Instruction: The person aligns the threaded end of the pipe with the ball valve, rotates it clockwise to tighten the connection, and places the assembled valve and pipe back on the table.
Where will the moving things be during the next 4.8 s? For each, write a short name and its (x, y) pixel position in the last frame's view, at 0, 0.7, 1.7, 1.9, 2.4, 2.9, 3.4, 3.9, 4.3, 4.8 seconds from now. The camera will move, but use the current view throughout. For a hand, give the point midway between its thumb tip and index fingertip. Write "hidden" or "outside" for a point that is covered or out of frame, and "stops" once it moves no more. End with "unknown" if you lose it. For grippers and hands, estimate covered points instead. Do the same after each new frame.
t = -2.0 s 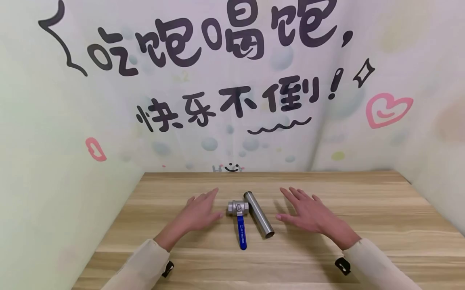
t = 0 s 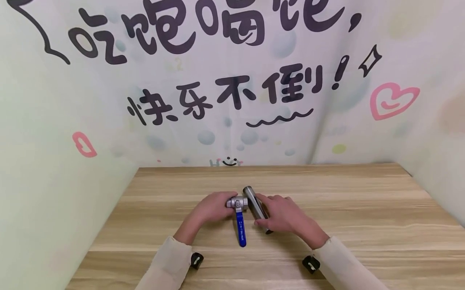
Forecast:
steel ball valve with blue handle: (238, 205) (238, 204) (238, 203) (236, 203) (235, 197) (231, 189) (231, 185) (230, 182) stops
threaded steel pipe: (257, 209) (259, 208) (259, 201) (262, 196) (267, 190) (275, 178) stops
left hand: (235, 208) (236, 206) (236, 203) (234, 202) (233, 197) (229, 188) (229, 180) (227, 175) (230, 174) (231, 175)
right hand: (253, 208) (255, 207) (262, 205) (265, 196) (271, 187) (285, 173) stops

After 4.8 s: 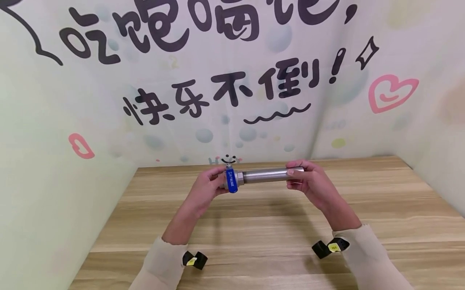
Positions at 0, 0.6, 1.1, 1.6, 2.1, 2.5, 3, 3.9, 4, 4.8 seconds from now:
left hand: (229, 173) (231, 182) (231, 173) stops

